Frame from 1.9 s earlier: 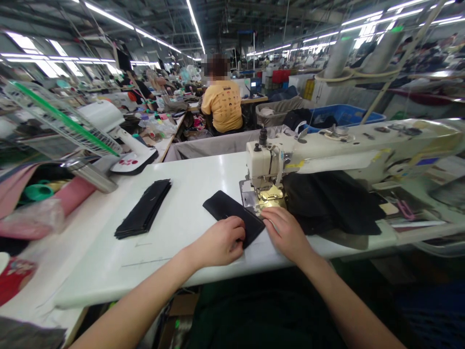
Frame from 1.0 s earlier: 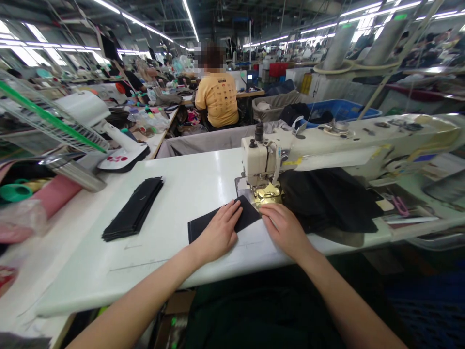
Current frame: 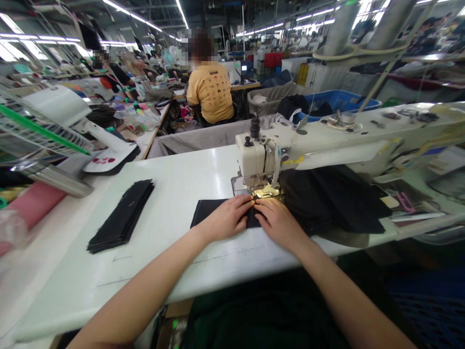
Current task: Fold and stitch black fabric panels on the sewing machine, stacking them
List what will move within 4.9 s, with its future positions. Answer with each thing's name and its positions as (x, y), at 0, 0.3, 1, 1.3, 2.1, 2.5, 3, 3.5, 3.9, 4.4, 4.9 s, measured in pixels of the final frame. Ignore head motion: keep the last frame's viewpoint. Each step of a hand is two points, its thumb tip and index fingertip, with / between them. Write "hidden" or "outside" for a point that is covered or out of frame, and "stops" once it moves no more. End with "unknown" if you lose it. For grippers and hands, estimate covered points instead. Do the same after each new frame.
folded black fabric panel: (225, 214) (226, 213) (226, 211) (227, 212) (226, 206) (224, 193) (221, 191) (253, 246) (253, 243) (253, 244) (252, 234)
left hand: (246, 217)/(257, 205) (246, 215)/(257, 203) (246, 214)/(257, 202) (247, 222)/(257, 213) (249, 225)/(256, 216) (245, 209)/(252, 202) (236, 198)/(248, 195) (254, 219)/(256, 210) (255, 217)/(257, 206) (255, 217)/(256, 205) (253, 212)/(254, 201)
right hand: (258, 215)/(251, 208) (258, 213)/(251, 206) (258, 213)/(251, 205) (262, 224)/(254, 217) (261, 219)/(254, 214) (257, 212)/(252, 204) (258, 212)/(251, 206) (257, 216)/(250, 211) (259, 217)/(252, 212) (258, 217)/(252, 212) (257, 214)/(251, 206)

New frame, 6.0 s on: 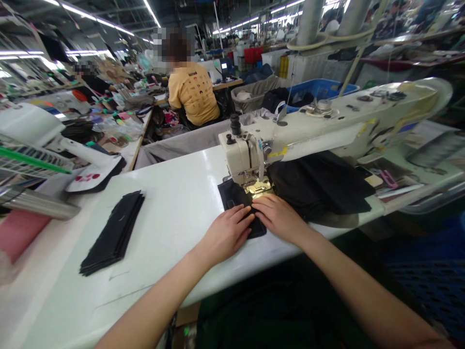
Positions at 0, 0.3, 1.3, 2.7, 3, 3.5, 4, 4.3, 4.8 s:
folded black fabric panel: (241, 207) (240, 205) (240, 222) (216, 210) (216, 214) (216, 217) (216, 217) (216, 217) (216, 210)
left hand: (249, 230)/(256, 219) (249, 229)/(255, 217) (245, 246)/(245, 219) (205, 196)/(203, 193) stops
right hand: (257, 214)/(249, 209) (256, 213)/(249, 208) (258, 217)/(252, 213) (263, 218)/(257, 216) stops

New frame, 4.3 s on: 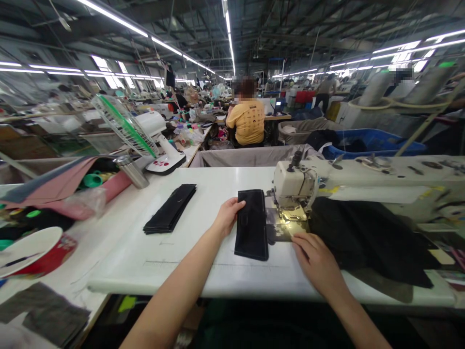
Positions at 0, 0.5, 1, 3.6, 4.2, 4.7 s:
black and gray-brown fabric panel with label: hidden hidden hidden (365, 230) (349, 231) (316, 310)
left hand: (249, 202)/(247, 202) (247, 201)/(246, 200) (248, 201)/(247, 200) (211, 272)/(216, 246) (291, 254)/(295, 245) (298, 263)/(285, 216)
right hand: (294, 244)/(290, 241) (297, 244)/(292, 241) (297, 243)/(293, 241) (339, 241)/(330, 235) (352, 232)/(342, 229) (356, 252)/(344, 250)

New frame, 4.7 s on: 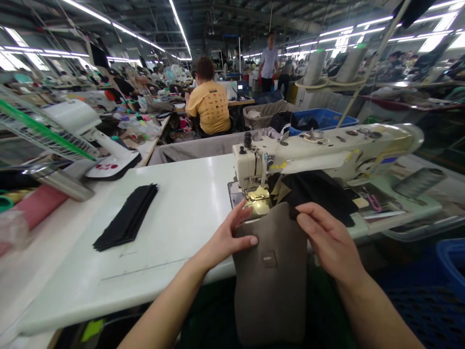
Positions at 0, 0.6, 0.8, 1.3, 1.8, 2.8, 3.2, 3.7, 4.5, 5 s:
black and gray-brown fabric panel with label: (271, 273) (232, 242) (228, 241) (230, 244) (229, 226) (227, 227) (226, 228) (226, 228) (227, 228) (231, 230)
left hand: (257, 238)/(246, 199) (216, 232)/(214, 211) (218, 292)/(220, 249) (194, 261)/(211, 257) (201, 232)/(200, 245) (203, 228)/(203, 233) (201, 227)/(198, 235) (200, 225)/(195, 234) (202, 225)/(196, 233) (198, 224)/(196, 234)
right hand: (296, 217)/(289, 218) (260, 223)/(260, 208) (264, 280)/(246, 247) (261, 252)/(252, 228) (249, 249)/(245, 225) (257, 220)/(250, 217) (255, 220)/(250, 217) (257, 220)/(252, 217) (258, 220)/(253, 218) (257, 221)/(254, 221)

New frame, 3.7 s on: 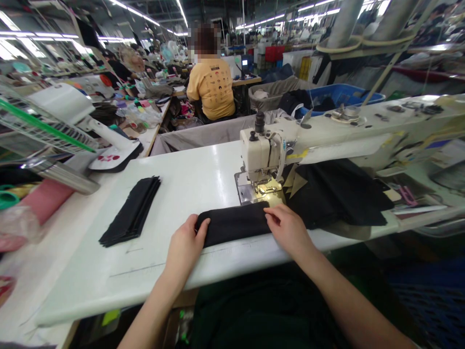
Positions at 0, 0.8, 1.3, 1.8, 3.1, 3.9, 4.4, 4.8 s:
left hand: (206, 221)/(201, 230) (208, 220)/(202, 229) (203, 220)/(202, 230) (202, 222)/(201, 228) (202, 220)/(201, 225) (203, 217)/(200, 224) (202, 218)/(200, 225) (203, 219)/(197, 221)

